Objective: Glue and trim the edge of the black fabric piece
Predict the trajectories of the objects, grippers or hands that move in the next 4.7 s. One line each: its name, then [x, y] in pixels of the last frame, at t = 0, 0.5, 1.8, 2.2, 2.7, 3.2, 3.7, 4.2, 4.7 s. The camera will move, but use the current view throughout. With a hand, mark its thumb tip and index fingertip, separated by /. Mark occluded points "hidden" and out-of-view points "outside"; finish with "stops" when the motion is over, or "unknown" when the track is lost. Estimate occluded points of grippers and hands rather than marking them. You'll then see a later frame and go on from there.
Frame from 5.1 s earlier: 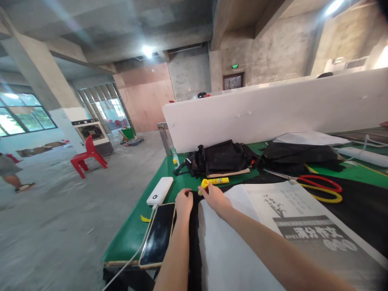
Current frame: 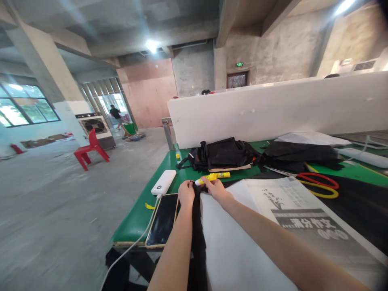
yellow glue stick: [206, 179] [203, 183] [205, 184] [209, 178] [207, 182] [208, 182] [214, 175] [218, 174] [218, 173]
black fabric piece: [198, 230] [196, 230] [197, 230] [196, 230] [196, 230] [197, 231] [197, 228] [204, 228] [207, 235]
left hand: [191, 182]/[193, 182] [194, 180]/[193, 183] [191, 181]/[194, 182] [190, 181]/[193, 182] [190, 181]/[193, 182] [191, 181]/[193, 182] [193, 179]/[193, 178] [211, 187]/[206, 184] [220, 194]/[209, 186]
right hand: [203, 179]/[201, 183] [200, 184]/[199, 179] [202, 186]/[201, 184] [205, 179]/[203, 182] [205, 181]/[202, 185] [207, 181]/[206, 184] [214, 172]/[213, 174] [216, 171]/[217, 174] [217, 171]/[217, 172]

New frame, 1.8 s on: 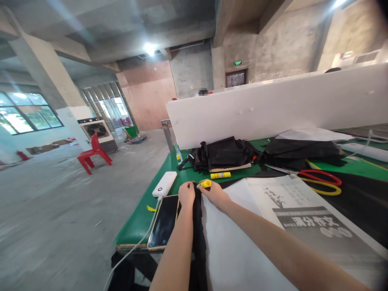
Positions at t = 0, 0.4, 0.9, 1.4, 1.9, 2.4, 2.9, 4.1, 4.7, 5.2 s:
yellow glue stick: [205, 184] [208, 179] [207, 183] [208, 182] [214, 175] [217, 174] [218, 173] [223, 173] [221, 174] [220, 176]
black fabric piece: [198, 231] [197, 231] [197, 231] [198, 232] [198, 229] [205, 229] [208, 235] [208, 234] [206, 227] [206, 228]
left hand: [191, 182]/[194, 183] [190, 182]/[194, 183] [190, 182]/[194, 183] [191, 182]/[194, 183] [193, 180]/[193, 179] [211, 188]/[206, 185] [220, 194]/[209, 186] [215, 190]/[213, 186] [218, 197]/[208, 182] [216, 200]/[211, 195]
right hand: [201, 186]/[201, 185] [205, 180]/[203, 183] [204, 182]/[202, 186] [206, 181]/[206, 184] [213, 173]/[213, 174] [216, 171]/[217, 174] [217, 171]/[216, 173] [220, 171]/[219, 175] unknown

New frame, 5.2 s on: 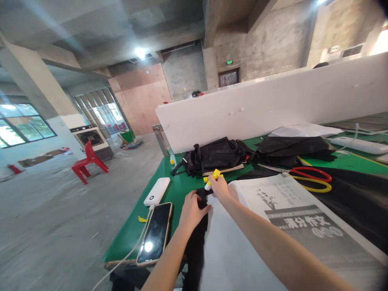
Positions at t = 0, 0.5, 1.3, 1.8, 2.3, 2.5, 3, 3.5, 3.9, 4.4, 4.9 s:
yellow glue stick: [212, 179] [209, 181] [203, 184] [204, 181] [209, 181] [204, 184] [201, 185] [208, 183] [202, 185] [202, 185] [208, 182]
left hand: [208, 206]/[203, 201] [195, 197]/[197, 196] [192, 188]/[194, 188] [193, 189]/[195, 188] [191, 189]/[193, 188] stops
right hand: [211, 177]/[211, 181] [207, 180]/[208, 185] [197, 187]/[204, 193] [200, 186]/[204, 190] [206, 180]/[208, 186] [200, 185]/[204, 190] [197, 189]/[202, 191] [205, 183]/[207, 183] [196, 190]/[203, 193] [199, 188]/[202, 187] [205, 182]/[206, 187]

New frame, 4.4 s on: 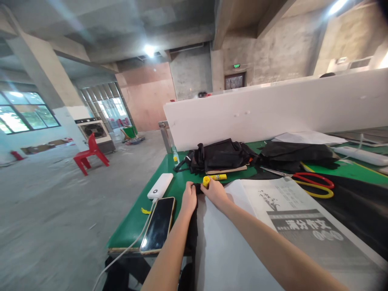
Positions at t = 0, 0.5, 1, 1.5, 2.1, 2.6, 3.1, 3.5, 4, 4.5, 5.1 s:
yellow glue stick: [206, 182] [211, 180] [206, 181] [207, 182] [207, 182] [207, 181] [213, 178] [206, 182] [211, 180] [214, 177] [217, 174]
black fabric piece: [193, 231] [193, 231] [193, 231] [193, 231] [192, 231] [192, 231] [192, 232] [192, 231] [193, 232] [192, 232] [203, 240]
left hand: [193, 186]/[195, 184] [193, 185]/[195, 185] [193, 186]/[195, 185] [192, 186]/[195, 185] [193, 186]/[195, 185] [193, 186]/[195, 185] [192, 185]/[195, 185] [193, 186]/[195, 185] [192, 186]/[195, 185] [193, 186]/[195, 185] [221, 200]/[209, 190]
right hand: [203, 185]/[205, 185] [209, 180]/[209, 185] [202, 185]/[206, 187] unknown

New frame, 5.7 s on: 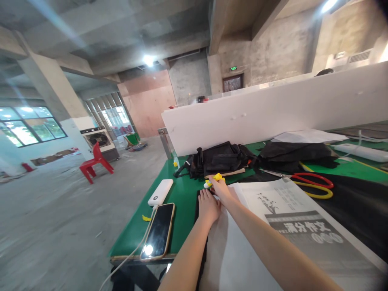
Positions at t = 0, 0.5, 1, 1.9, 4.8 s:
yellow glue stick: [213, 181] [216, 179] [215, 178] [216, 180] [275, 272]
black fabric piece: [205, 247] [198, 228] [205, 231] [206, 238] [196, 248]
left hand: [217, 201]/[206, 190] [217, 197]/[208, 189] [200, 186]/[198, 180] [215, 198]/[207, 189] unknown
right hand: [209, 178]/[211, 181] [212, 176]/[214, 180] [214, 174]/[215, 178] [213, 176]/[216, 180] [259, 275]/[246, 250]

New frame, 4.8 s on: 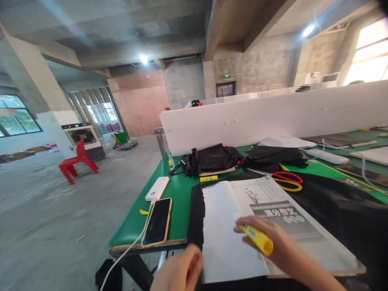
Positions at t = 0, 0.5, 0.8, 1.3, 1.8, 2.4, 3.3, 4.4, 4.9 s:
yellow glue stick: [255, 235] [208, 169] [207, 175] [205, 175] [202, 178] [204, 179] [200, 179] [204, 179] [210, 175]
black fabric piece: [196, 225] [198, 218] stops
right hand: [244, 238]/[235, 224] [204, 167]/[204, 172] [204, 172]/[204, 176] [202, 174]/[204, 179] [198, 179]/[203, 186] [201, 178]/[203, 182] [197, 182]/[201, 185] [202, 179]/[203, 183] [208, 171]/[209, 174]

